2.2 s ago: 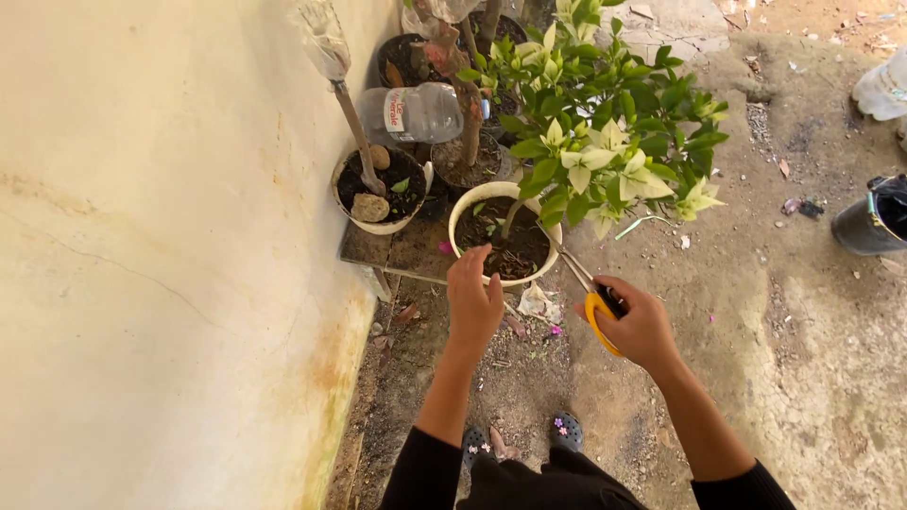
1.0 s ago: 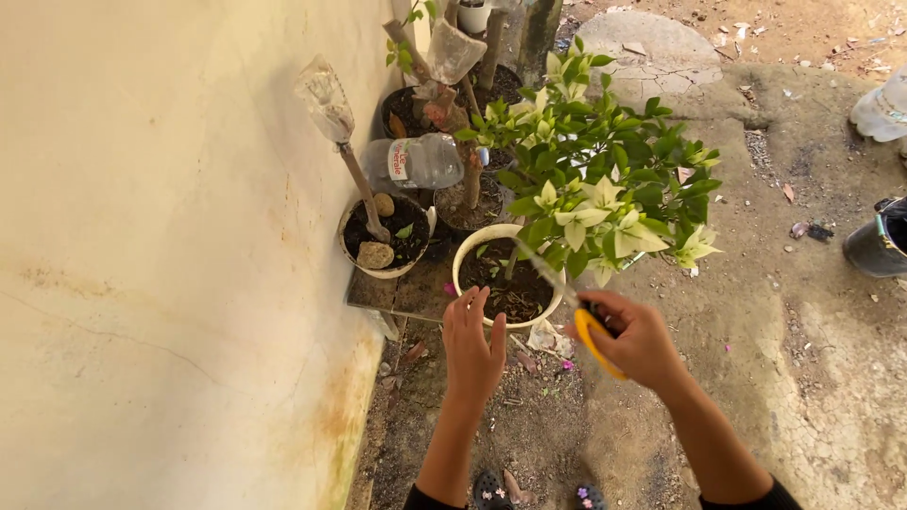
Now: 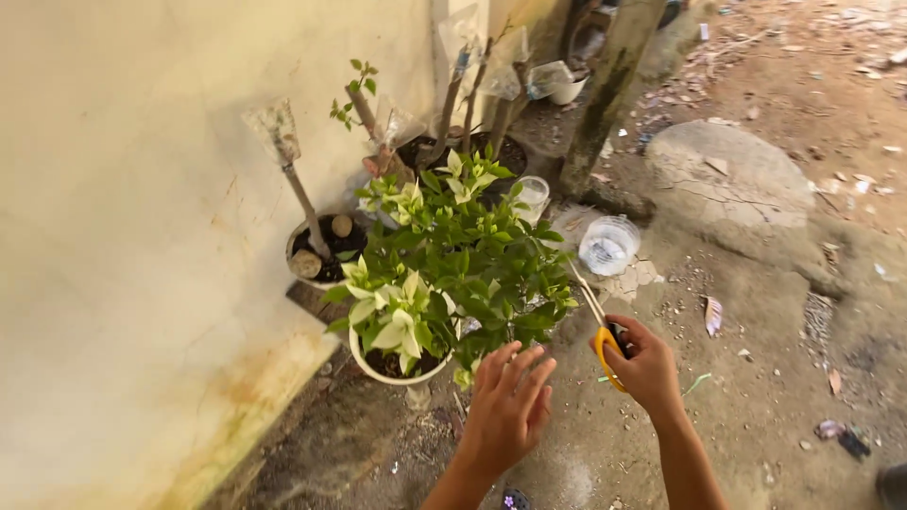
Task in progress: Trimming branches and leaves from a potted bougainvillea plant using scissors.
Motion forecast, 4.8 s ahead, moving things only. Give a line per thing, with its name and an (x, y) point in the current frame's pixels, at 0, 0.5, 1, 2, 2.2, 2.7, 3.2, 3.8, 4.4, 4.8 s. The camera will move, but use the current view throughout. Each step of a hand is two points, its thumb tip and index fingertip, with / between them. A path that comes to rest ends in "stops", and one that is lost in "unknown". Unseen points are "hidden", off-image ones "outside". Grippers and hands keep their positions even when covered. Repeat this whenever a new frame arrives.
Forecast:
scissors with yellow and black handles: (601, 322) (617, 301) (630, 257) (589, 225) (570, 223) (561, 220) (565, 220) (573, 223) (573, 229) (599, 214)
left hand: (547, 391)/(550, 361) (532, 365)/(526, 335) (609, 296)/(591, 263) (600, 259)/(566, 234) (605, 259)/(568, 234) (601, 259)/(566, 236) (605, 259)/(568, 236) (607, 258)/(571, 236) (601, 265)/(570, 241) (614, 261)/(584, 235)
right hand: (599, 342)/(607, 320) (620, 324)/(622, 300) (630, 271)/(635, 253) (603, 232)/(589, 218) (582, 230)/(570, 223) (572, 226)/(557, 222) (572, 226)/(558, 220) (580, 230)/(566, 223) (574, 235)/(564, 232) (604, 222)/(592, 218)

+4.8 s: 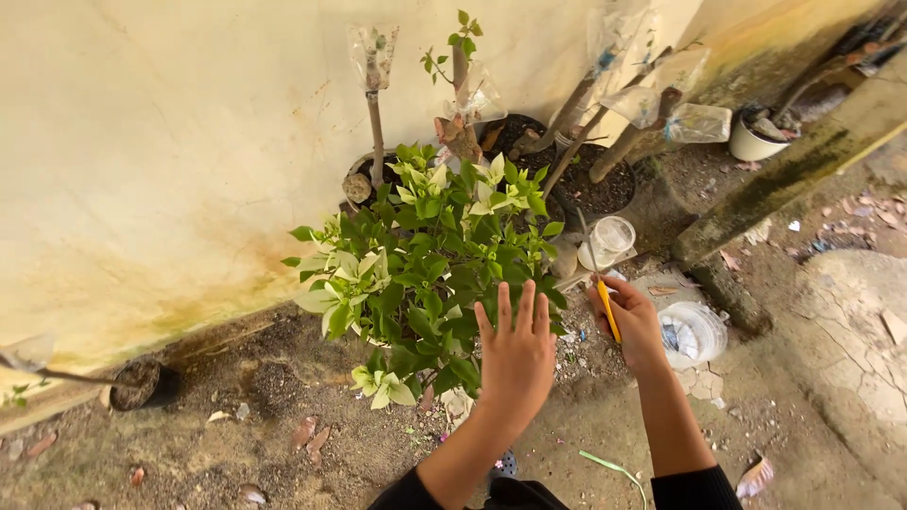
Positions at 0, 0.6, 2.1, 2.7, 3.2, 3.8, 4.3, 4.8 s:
scissors with yellow and black handles: (598, 280) (578, 314) (559, 300) (561, 290) (550, 299) (511, 332) (528, 345) (476, 283)
left hand: (552, 338)/(538, 294) (403, 341)/(402, 309) (482, 335)/(480, 304) (479, 334)/(476, 304) (465, 335)/(466, 304) (392, 329)/(398, 299) (409, 280)/(419, 249) (447, 286)/(427, 238)
right hand: (595, 292)/(591, 280) (565, 333)/(595, 318) (561, 322)/(571, 286) (569, 312)/(571, 279) (557, 319)/(558, 292) (500, 356)/(518, 327) (513, 355)/(542, 344) (474, 306)/(496, 272)

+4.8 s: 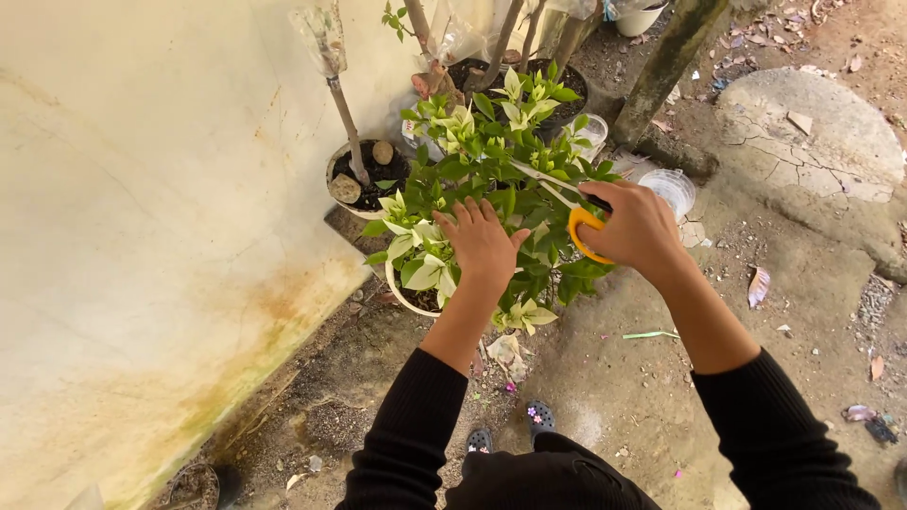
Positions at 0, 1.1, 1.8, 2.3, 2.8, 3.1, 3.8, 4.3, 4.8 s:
scissors with yellow and black handles: (571, 204) (547, 193) (549, 205) (557, 219) (599, 225) (641, 243) (682, 265) (677, 280) (628, 314)
left hand: (525, 230)/(480, 197) (526, 232)/(480, 199) (525, 231)/(479, 199) (523, 236)/(480, 202) (538, 259)/(512, 226) (565, 318)/(565, 291) (624, 357)/(626, 333) (622, 358)/(622, 333) (617, 374)/(622, 350)
right hand: (582, 224)/(584, 187) (561, 213)/(554, 181) (562, 220)/(554, 199) (568, 234)/(563, 211) (615, 238)/(605, 217) (651, 254)/(655, 228) (681, 285)/(692, 257) (678, 306)/(685, 260) (637, 329)/(638, 296)

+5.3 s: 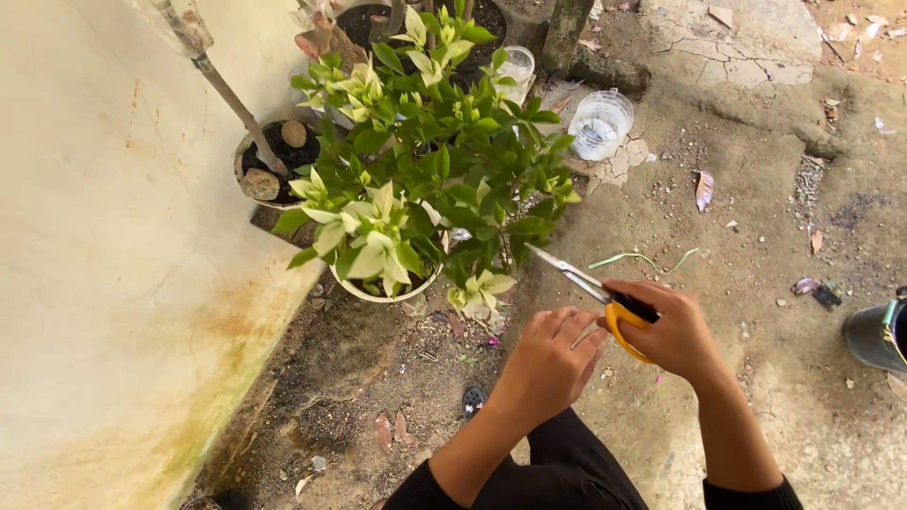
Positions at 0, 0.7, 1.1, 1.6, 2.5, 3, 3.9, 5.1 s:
scissors with yellow and black handles: (602, 296) (627, 356) (561, 400) (506, 370) (488, 383) (484, 387) (482, 375) (477, 376)
left hand: (599, 356)/(601, 329) (549, 389)/(546, 359) (479, 411)/(472, 386) (391, 353)/(391, 329) (379, 361)/(388, 335) stops
right hand: (609, 315)/(611, 281) (630, 371)/(625, 344) (555, 417)/(555, 388) (488, 395)/(505, 373) (457, 390)/(498, 383) (458, 394)/(496, 389) (454, 379)/(491, 373) (451, 385)/(488, 381)

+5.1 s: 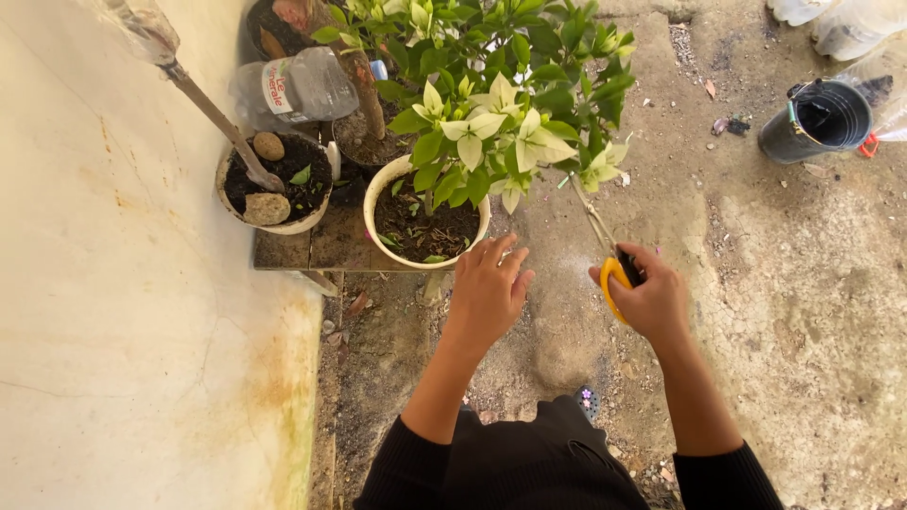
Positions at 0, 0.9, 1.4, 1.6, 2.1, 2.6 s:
scissors with yellow and black handles: (611, 251) (562, 258) (678, 159) (663, 114) (630, 74) (651, 45)
left hand: (528, 275)/(522, 249) (484, 262)/(475, 236) (525, 234)/(519, 217) (564, 188)/(561, 167) (624, 187)/(629, 163) (618, 185)/(620, 160)
right hand: (594, 270)/(618, 253) (555, 284)/(568, 242) (664, 185)/(675, 156) (650, 140)/(675, 100) (633, 98)/(642, 59) (651, 69)/(658, 37)

